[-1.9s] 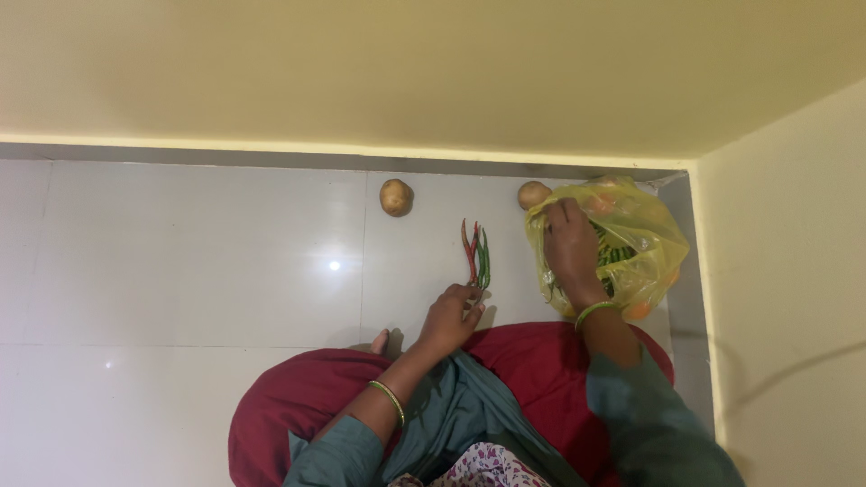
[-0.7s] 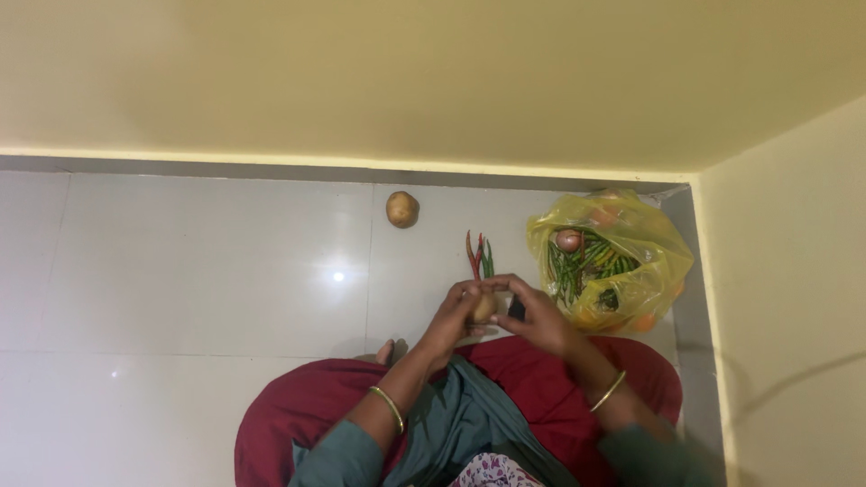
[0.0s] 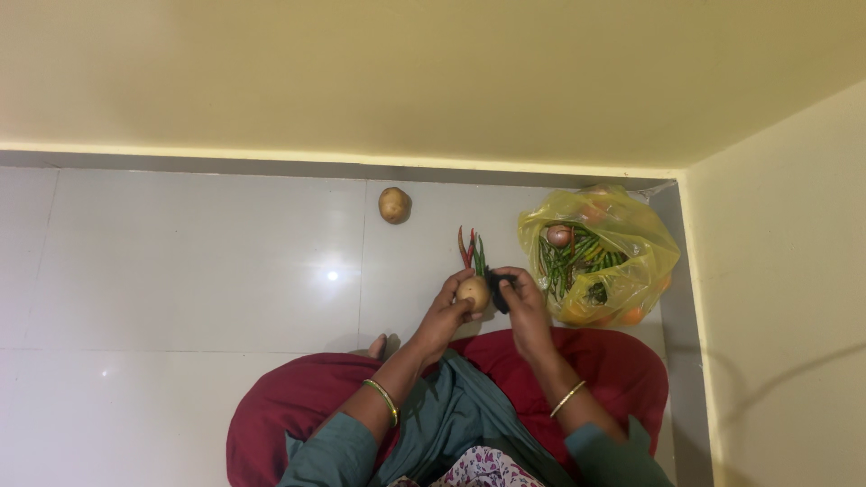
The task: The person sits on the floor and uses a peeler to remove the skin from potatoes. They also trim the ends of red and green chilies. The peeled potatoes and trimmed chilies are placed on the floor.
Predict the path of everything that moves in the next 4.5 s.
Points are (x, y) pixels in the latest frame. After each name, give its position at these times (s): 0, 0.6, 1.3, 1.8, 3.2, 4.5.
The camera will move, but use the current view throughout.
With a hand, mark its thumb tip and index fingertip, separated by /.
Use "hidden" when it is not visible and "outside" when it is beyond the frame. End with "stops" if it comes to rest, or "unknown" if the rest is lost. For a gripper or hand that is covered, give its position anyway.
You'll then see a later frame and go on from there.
small black scrubbing cloth: (499, 289) (485, 281) (508, 278) (484, 274) (498, 283) (497, 286)
right hand: (502, 280)/(495, 273) (496, 280)/(490, 255) (512, 290)/(508, 278) (489, 302)/(488, 261) (504, 271)/(486, 263) (499, 282)/(488, 265)

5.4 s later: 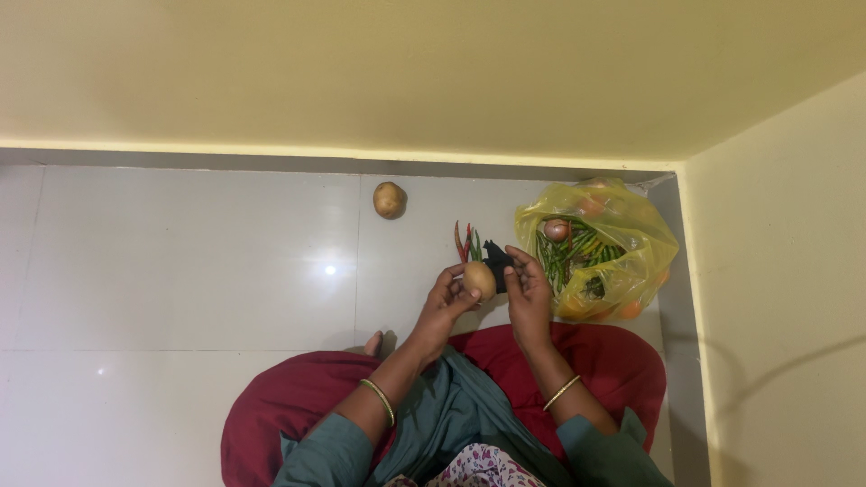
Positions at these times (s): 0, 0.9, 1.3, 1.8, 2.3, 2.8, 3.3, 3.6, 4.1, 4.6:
light brown potato: (478, 281) (473, 282) (475, 280) (458, 266) (474, 287) (478, 283) (464, 272) (468, 277) (490, 311) (469, 296)
small black scrubbing cloth: (498, 265) (479, 270) (491, 272) (489, 281) (484, 276) (494, 272) (494, 284) (493, 292) (508, 292) (513, 308)
left hand: (477, 289)/(474, 266) (473, 296)/(469, 266) (471, 295)/(466, 265) (458, 276)/(452, 254) (480, 299)/(474, 268) (479, 298)/(472, 264) (465, 284)/(454, 258) (470, 291)/(462, 267) (488, 328)/(484, 286) (468, 313)/(462, 283)
right hand: (506, 269)/(506, 250) (485, 281)/(480, 265) (494, 272)/(485, 260) (483, 283)/(480, 264) (486, 283)/(477, 266) (497, 269)/(485, 260) (487, 284)/(484, 266) (489, 301)/(485, 285) (511, 292)/(501, 276) (507, 315)/(503, 292)

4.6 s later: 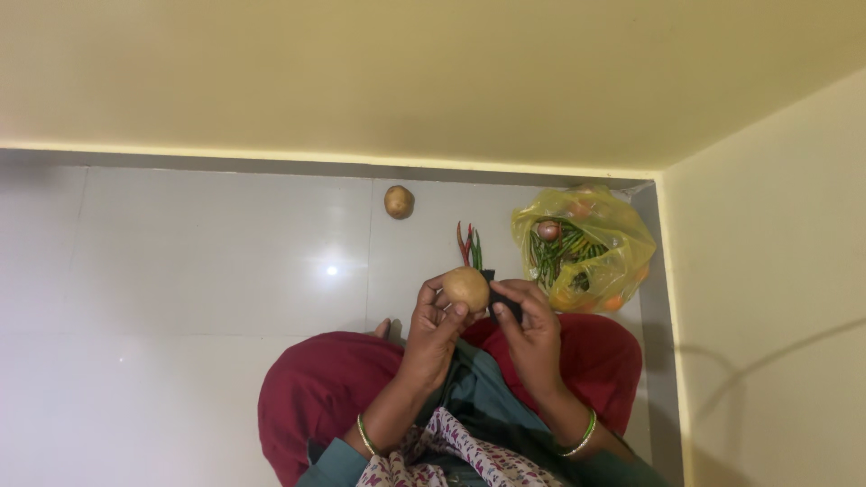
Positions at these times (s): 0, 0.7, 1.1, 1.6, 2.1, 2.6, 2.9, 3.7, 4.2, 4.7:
light brown potato: (464, 289) (486, 310) (484, 302) (486, 312) (502, 336) (493, 330) (483, 321) (483, 318) (473, 317) (476, 316)
small black scrubbing cloth: (502, 299) (503, 290) (514, 311) (513, 321) (514, 309) (514, 317) (500, 307) (514, 316) (504, 317) (513, 311)
left hand: (463, 303)/(458, 278) (488, 340)/(470, 288) (487, 331)/(472, 279) (485, 336)/(478, 286) (493, 362)/(489, 309) (494, 357)/(484, 308) (489, 351)/(472, 293) (487, 348)/(469, 295) stops
right hand: (496, 305)/(493, 286) (508, 291)/(493, 281) (509, 309)/(502, 292) (500, 323)/(500, 306) (517, 303)/(510, 296) (509, 322)/(506, 308) (496, 342)/(493, 328) (515, 314)/(509, 301) (499, 331)/(495, 315) (507, 315)/(503, 298)

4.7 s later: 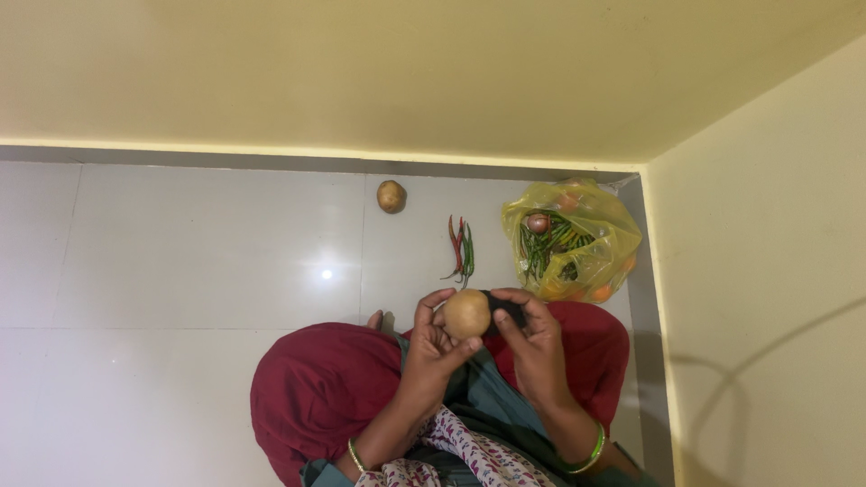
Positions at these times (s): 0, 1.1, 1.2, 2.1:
left hand: (478, 340)/(453, 292) (465, 318)/(482, 297) (466, 321)/(480, 298) (473, 330)/(474, 303)

